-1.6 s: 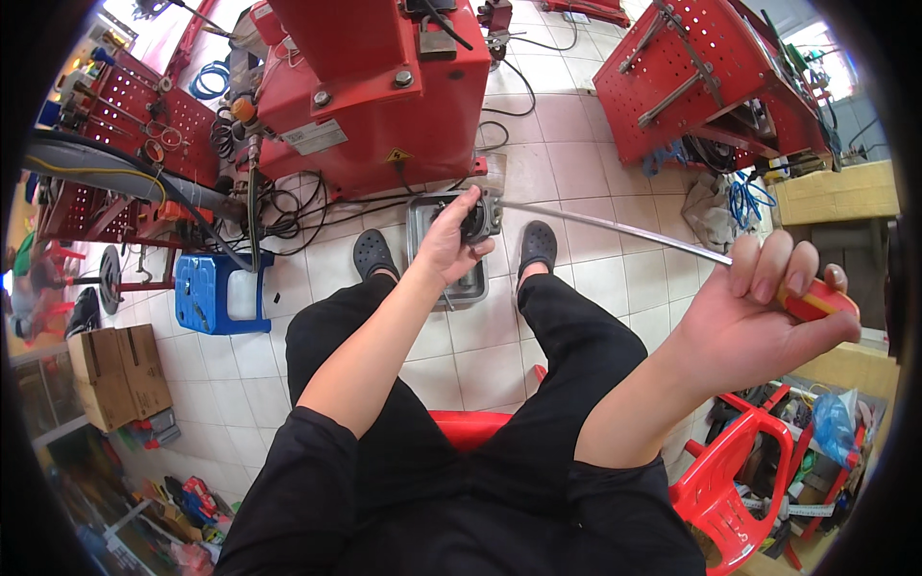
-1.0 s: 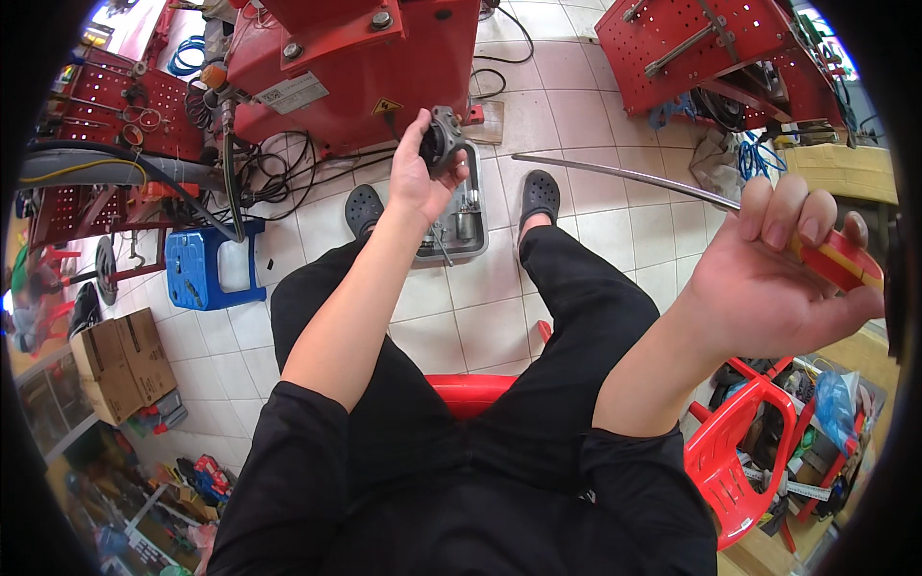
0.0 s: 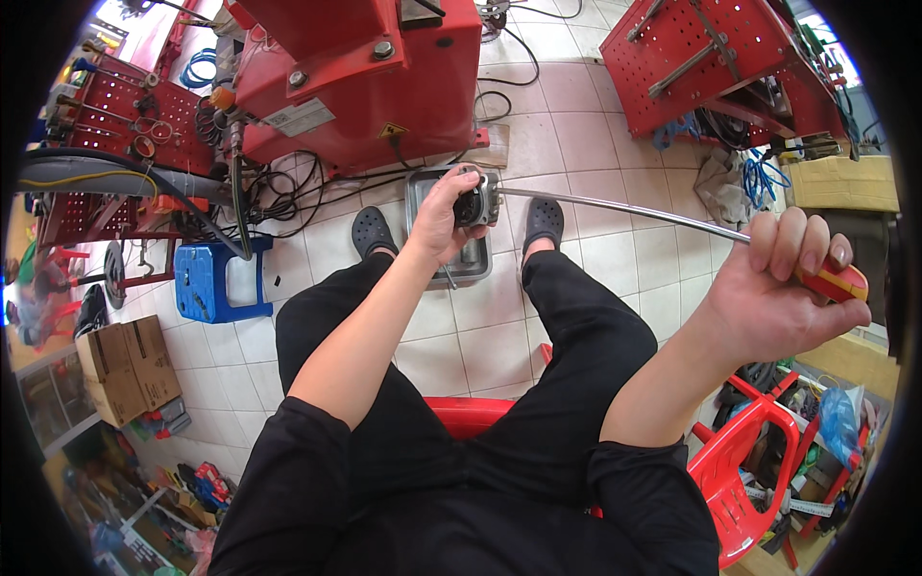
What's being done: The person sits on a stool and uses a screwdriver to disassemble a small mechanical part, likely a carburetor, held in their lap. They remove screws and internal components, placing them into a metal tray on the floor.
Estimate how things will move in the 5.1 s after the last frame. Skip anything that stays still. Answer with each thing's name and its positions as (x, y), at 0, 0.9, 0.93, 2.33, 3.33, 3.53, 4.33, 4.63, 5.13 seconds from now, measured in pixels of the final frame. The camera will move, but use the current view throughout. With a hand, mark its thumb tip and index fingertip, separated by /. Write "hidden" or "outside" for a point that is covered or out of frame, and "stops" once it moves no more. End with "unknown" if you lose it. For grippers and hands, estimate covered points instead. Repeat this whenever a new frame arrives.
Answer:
long screwdriver with yellow and red handle: (728, 233) (730, 228) (729, 227) (700, 225) (725, 209) (708, 212) (721, 213) (720, 230) (698, 258)
round grey and black metal mechanical part: (477, 200) (476, 204) (475, 203) (480, 236) (466, 201) (468, 200) (479, 214) (490, 229) (494, 245)
left hand: (471, 175)/(479, 175) (469, 177)/(479, 178) (468, 177)/(479, 178) (474, 197)/(490, 227) (438, 168)/(452, 179) (443, 169)/(457, 179) (464, 175)/(488, 209) (482, 191)/(494, 217) (487, 205)/(502, 227)
right hand: (867, 341)/(837, 261) (866, 302)/(828, 241) (866, 305)/(829, 242) (820, 314)/(707, 138) (840, 246)/(816, 198) (847, 265)/(823, 214) (865, 302)/(842, 170) (859, 327)/(844, 174) (840, 365)/(796, 145)

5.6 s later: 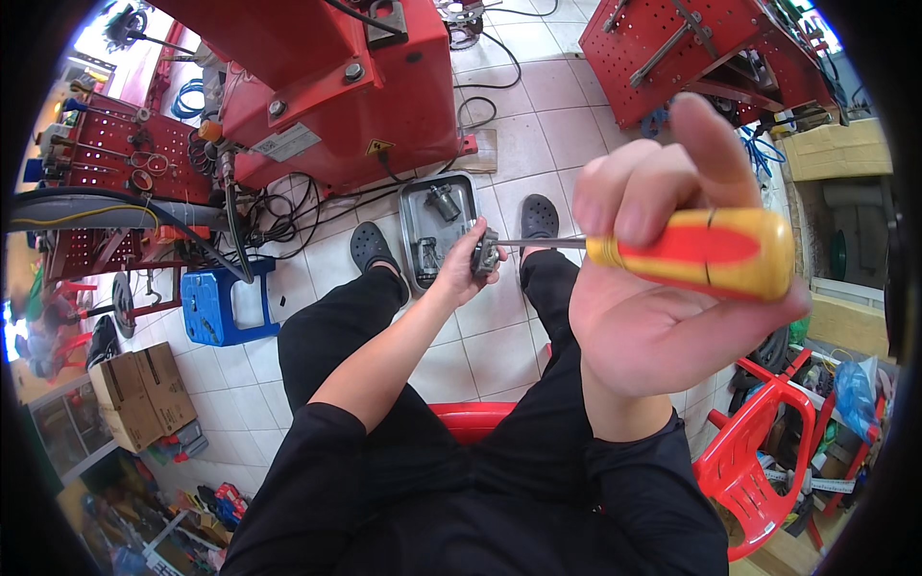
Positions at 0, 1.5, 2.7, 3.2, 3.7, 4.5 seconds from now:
long screwdriver with yellow and red handle: (627, 251) (712, 320) (663, 269) (674, 279) (665, 255) (692, 270)
left hand: (476, 218)/(491, 240) (484, 229)/(495, 248) (488, 224)/(502, 252) stops
right hand: (794, 388)/(691, 109) (741, 450)/(750, 211) (827, 381)/(791, 180) (823, 407)/(824, 195) (833, 346)/(794, 164) (839, 386)/(817, 197)

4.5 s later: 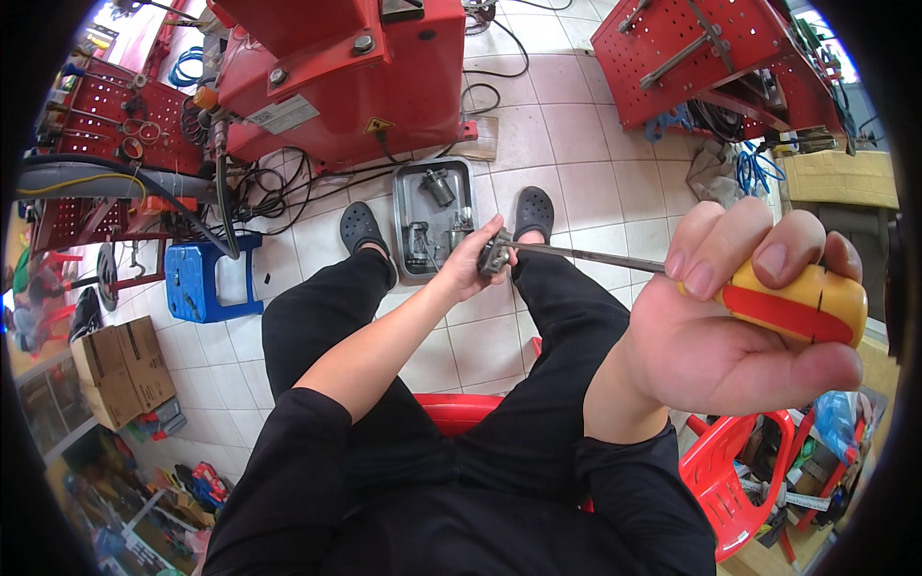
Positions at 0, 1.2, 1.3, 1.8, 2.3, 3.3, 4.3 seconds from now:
long screwdriver with yellow and red handle: (720, 287) (499, 165) (493, 173) (477, 203) (482, 197) (487, 191) (710, 247)
round grey and black metal mechanical part: (494, 255) (523, 317) (524, 317) (518, 328) (517, 323) (514, 319) (463, 198)
left hand: (493, 213)/(505, 244) (551, 300)/(536, 315) (549, 302)/(542, 312) (541, 322)/(532, 319) (539, 314)/(529, 315) (539, 307)/(526, 311) (456, 166)/(465, 174)
right hand: (841, 412)/(849, 236) (499, 144)/(507, 150) (492, 158)/(500, 161) (469, 201)/(480, 197) (472, 195)/(486, 193) (478, 185)/(493, 184) (885, 303)/(844, 264)

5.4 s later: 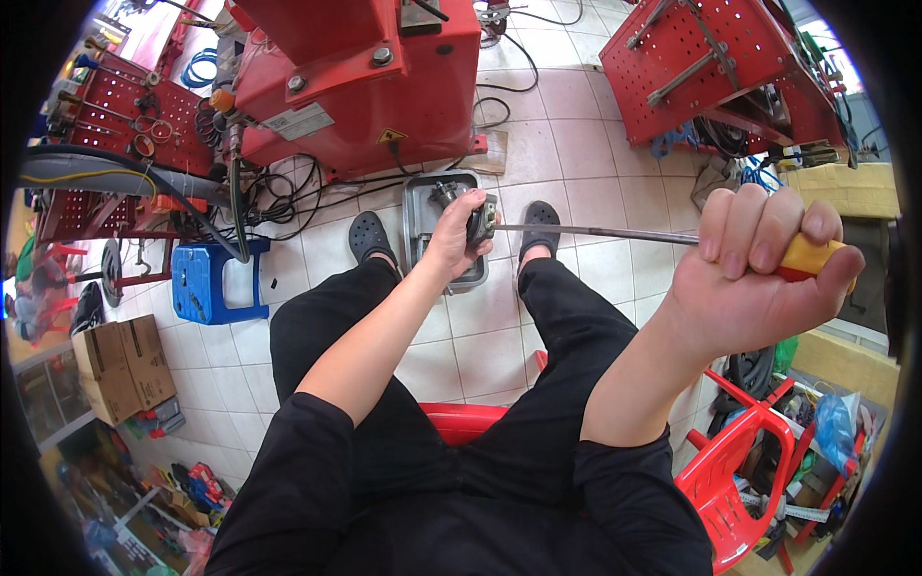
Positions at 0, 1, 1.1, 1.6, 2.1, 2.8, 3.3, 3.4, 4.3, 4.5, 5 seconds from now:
long screwdriver with yellow and red handle: (689, 239) (696, 270) (698, 274) (704, 274) (703, 276) (700, 265) (706, 266) (706, 276) (659, 291) (647, 301) (607, 219)
round grey and black metal mechanical part: (483, 222) (503, 254) (503, 251) (502, 252) (503, 255) (507, 263) (509, 265) (509, 265) (488, 261) stops
left hand: (480, 191)/(485, 199) (506, 225)/(511, 235) (505, 223)/(512, 234) (505, 223)/(511, 234) (507, 226)/(511, 238) (510, 234)/(516, 247) (512, 236)/(519, 249) (513, 236)/(519, 249) (490, 226)/(499, 250) (489, 226)/(499, 251) (482, 221)/(491, 244)
right hand: (863, 278)/(815, 230) (863, 346)/(829, 222) (862, 364)/(835, 227) (860, 365)/(837, 215) (855, 380)/(846, 219) (870, 313)/(832, 157) (865, 326)/(836, 167) (859, 357)/(841, 204) (788, 429)/(677, 142) (796, 356)/(640, 124) (712, 179)/(679, 100)

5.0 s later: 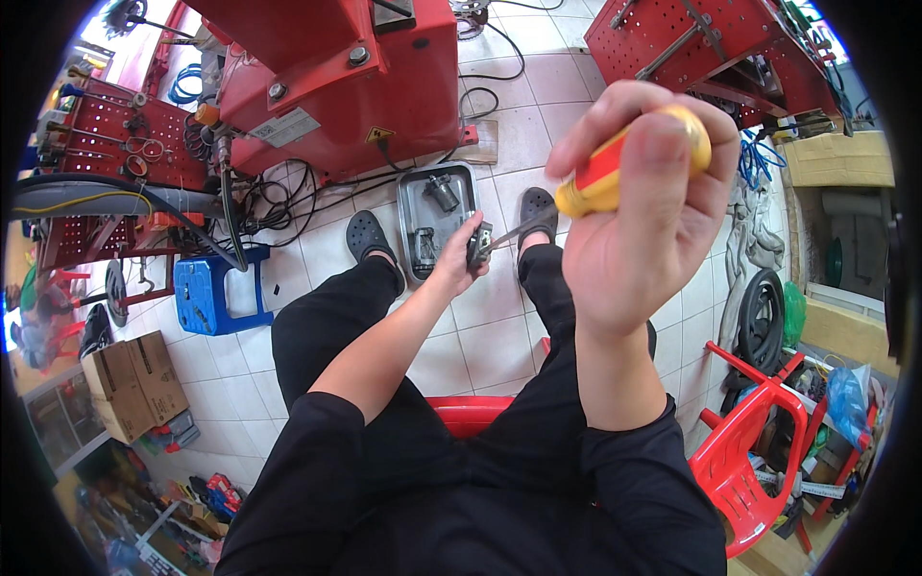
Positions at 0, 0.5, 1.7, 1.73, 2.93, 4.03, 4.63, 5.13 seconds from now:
long screwdriver with yellow and red handle: (579, 194) (606, 161) (629, 178) (628, 178) (499, 157) (490, 195) (517, 153) (510, 156)
round grey and black metal mechanical part: (478, 248) (482, 249) (486, 252) (485, 252) (509, 306) (441, 195) (426, 174) (442, 164)
left hand: (475, 212)/(486, 234) (478, 212)/(490, 240) (487, 216)/(495, 240) (487, 216)/(495, 240) (537, 289)/(526, 307) (432, 157)/(453, 184) (409, 146)/(431, 157) (429, 148)/(439, 140)
right hand: (688, 141)/(648, 63) (763, 132)/(660, 56) (756, 121)/(698, 87) (758, 119)/(699, 89) (483, 150)/(494, 152) (479, 190)/(490, 187) (509, 131)/(519, 135) (474, 142)/(475, 152)

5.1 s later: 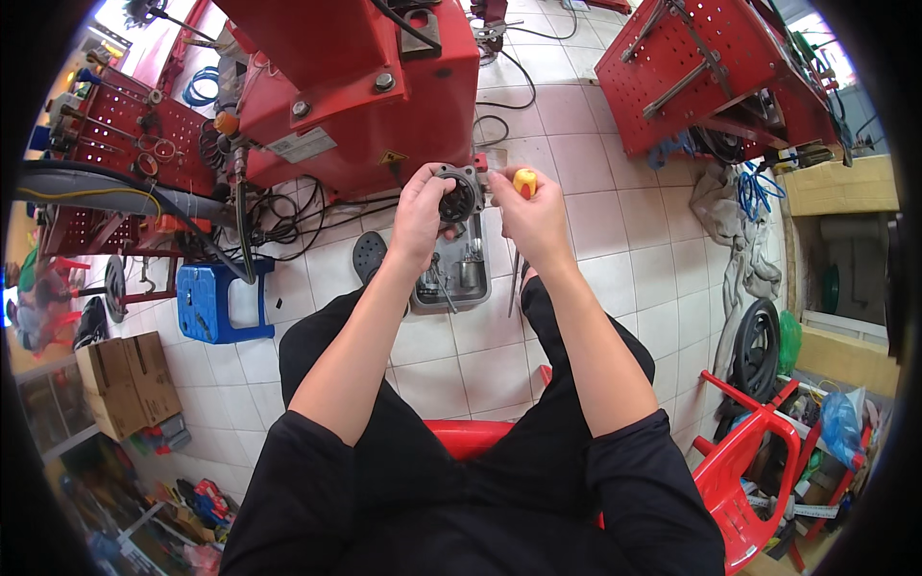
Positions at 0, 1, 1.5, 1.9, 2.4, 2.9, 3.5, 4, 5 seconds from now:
long screwdriver with yellow and red handle: (524, 193) (528, 194) (529, 192) (526, 192) (516, 210) (509, 209) (517, 204) (508, 201) (506, 203)
left hand: (447, 180)/(456, 172) (457, 179)/(464, 167) (450, 181)/(461, 173) (452, 185)/(462, 176) (442, 181)/(459, 172) (448, 185)/(464, 180) (448, 184)/(459, 181) (458, 193)/(458, 182) (460, 196)/(460, 182)
right hand: (491, 178)/(491, 187) (498, 178)/(504, 192) (489, 183)/(488, 190) (486, 189)/(486, 193) (483, 205)/(482, 177) (488, 211)/(488, 183) (488, 207)/(488, 182) (490, 211)/(497, 204) (486, 211)/(491, 198)

